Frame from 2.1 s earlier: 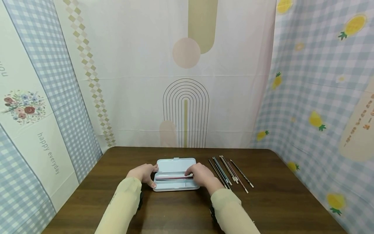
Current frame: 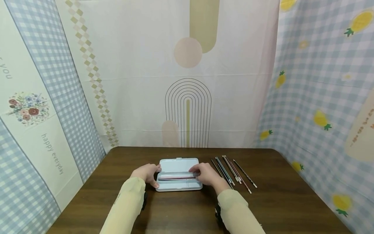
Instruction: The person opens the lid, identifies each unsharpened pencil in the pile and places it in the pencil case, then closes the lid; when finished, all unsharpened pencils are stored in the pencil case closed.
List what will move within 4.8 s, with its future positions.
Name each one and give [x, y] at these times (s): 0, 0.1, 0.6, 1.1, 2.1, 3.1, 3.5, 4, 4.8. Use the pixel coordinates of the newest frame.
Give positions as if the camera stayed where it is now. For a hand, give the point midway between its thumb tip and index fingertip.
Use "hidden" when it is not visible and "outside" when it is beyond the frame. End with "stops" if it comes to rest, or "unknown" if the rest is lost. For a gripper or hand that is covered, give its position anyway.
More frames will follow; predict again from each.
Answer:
right hand: [195, 175] [195, 176] [197, 173] [216, 167] [244, 177] [246, 182] [245, 182] [245, 182] [246, 179]

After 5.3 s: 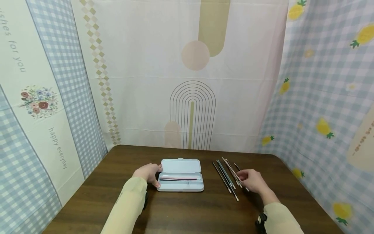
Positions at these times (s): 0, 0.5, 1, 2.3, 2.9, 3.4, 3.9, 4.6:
red pencil: [235, 174] [209, 166] [190, 172] [179, 177] stops
right hand: [240, 179] [217, 172] [202, 175] [189, 177] stops

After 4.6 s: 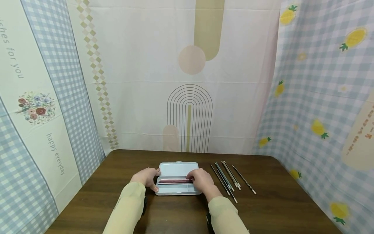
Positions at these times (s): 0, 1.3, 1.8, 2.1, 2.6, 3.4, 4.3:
right hand: [191, 179] [195, 177] [216, 172] [229, 173] [235, 177] [236, 180] [236, 181]

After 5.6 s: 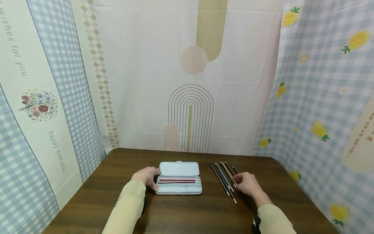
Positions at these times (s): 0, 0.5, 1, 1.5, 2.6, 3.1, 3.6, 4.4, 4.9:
yellow pencil: [229, 175] [228, 175] [228, 174] [225, 172] [209, 171] [194, 173] [184, 174] [178, 178] [177, 180]
right hand: [237, 183] [238, 183] [238, 182] [235, 181] [220, 180] [206, 180] [197, 180] [193, 180] [190, 181]

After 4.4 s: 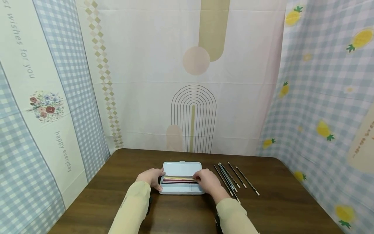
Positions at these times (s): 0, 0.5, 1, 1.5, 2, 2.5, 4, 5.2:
right hand: [196, 180] [193, 181] [196, 181] [196, 182] [196, 183] [196, 183] [232, 179] [234, 187]

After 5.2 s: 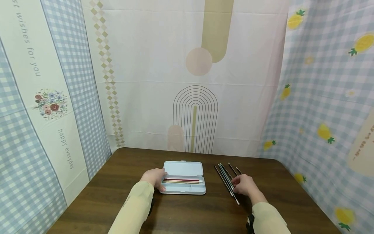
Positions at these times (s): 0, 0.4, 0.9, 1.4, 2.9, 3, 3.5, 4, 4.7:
pale green pencil: [228, 177] [228, 177] [228, 177] [230, 176] [217, 172] [217, 172] [208, 173] [197, 177] [188, 178]
right hand: [234, 187] [234, 187] [236, 187] [237, 185] [226, 182] [226, 182] [220, 182] [213, 183] [205, 182]

